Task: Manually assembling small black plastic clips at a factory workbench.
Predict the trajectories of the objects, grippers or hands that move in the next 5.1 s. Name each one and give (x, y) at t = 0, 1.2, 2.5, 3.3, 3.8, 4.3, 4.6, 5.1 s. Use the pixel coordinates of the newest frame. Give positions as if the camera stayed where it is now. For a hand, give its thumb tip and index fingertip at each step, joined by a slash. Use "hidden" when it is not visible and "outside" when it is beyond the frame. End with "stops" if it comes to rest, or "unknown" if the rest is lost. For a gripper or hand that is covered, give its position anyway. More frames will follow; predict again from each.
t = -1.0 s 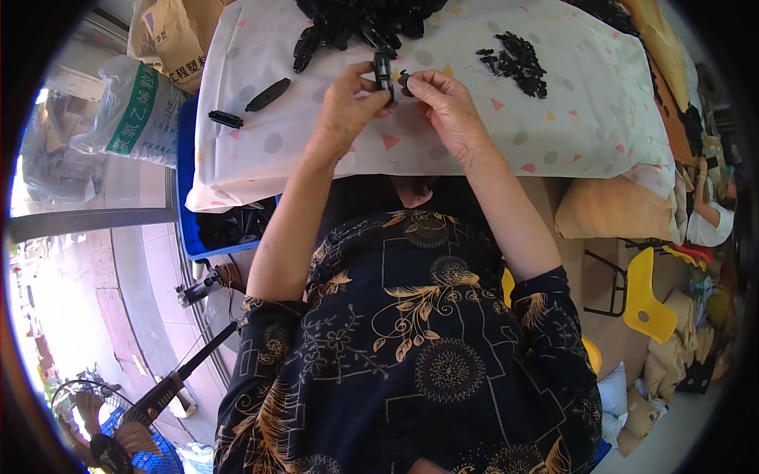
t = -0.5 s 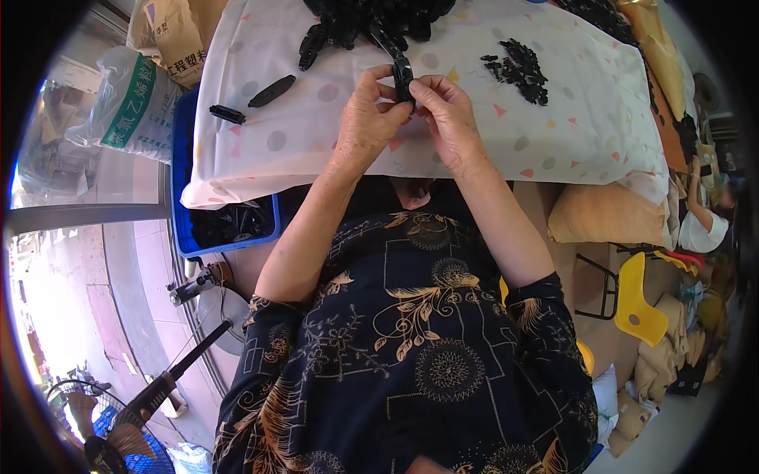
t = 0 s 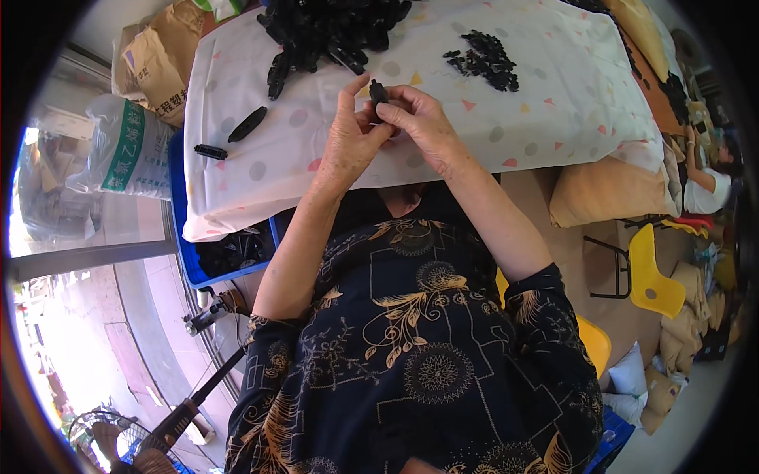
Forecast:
black oblong plastic clip body: (378, 97) hidden (243, 146) stops
black oblong plastic clip body: (277, 78) (274, 68) (381, 73) (407, 111) (402, 111) (394, 110) (392, 114) (320, 115)
small black plastic insert: hidden (415, 75) hidden (387, 79) (387, 79) (387, 79) (387, 79) hidden
left hand: (390, 125)/(372, 85) (275, 76)/(271, 69) (377, 79)/(374, 72) (403, 109)/(412, 103) (402, 114)/(407, 106) (412, 135)/(393, 90) (406, 141)/(393, 97) (337, 121)/(334, 104)
right hand: (380, 108)/(374, 101) (431, 81)/(428, 81) (426, 78)/(430, 78) (434, 111)/(433, 103) (417, 110)/(411, 82) (403, 118)/(396, 104) (397, 123)/(391, 115) (373, 100)/(376, 91)

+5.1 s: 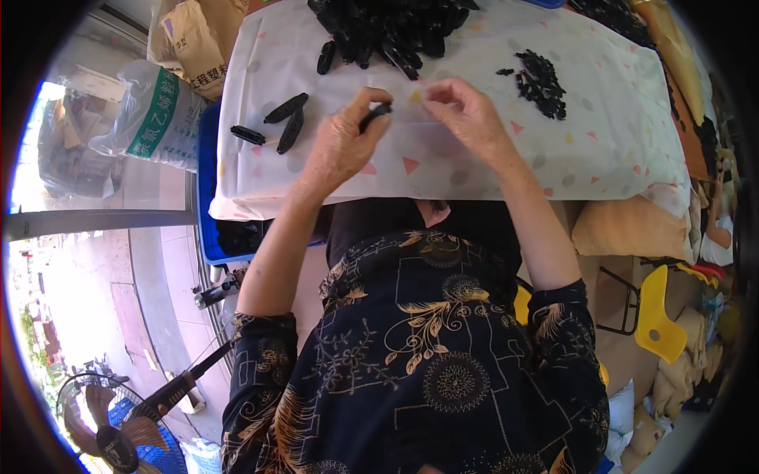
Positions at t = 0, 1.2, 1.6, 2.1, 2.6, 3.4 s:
black oblong plastic clip body: (375, 116) (322, 151) stops
black oblong plastic clip body: hidden (420, 100) (426, 113) (429, 108) (432, 117) (415, 119)
left hand: (387, 123)/(386, 105) (423, 112)/(411, 95) (431, 124)/(429, 107) (438, 124)/(428, 100) (436, 124)/(427, 103) (425, 109)/(416, 108)
right hand: (426, 107)/(430, 98) (463, 104)/(461, 102) (452, 110)/(452, 107) (449, 115)/(449, 111) (442, 131)/(439, 111) (477, 120)/(481, 98)

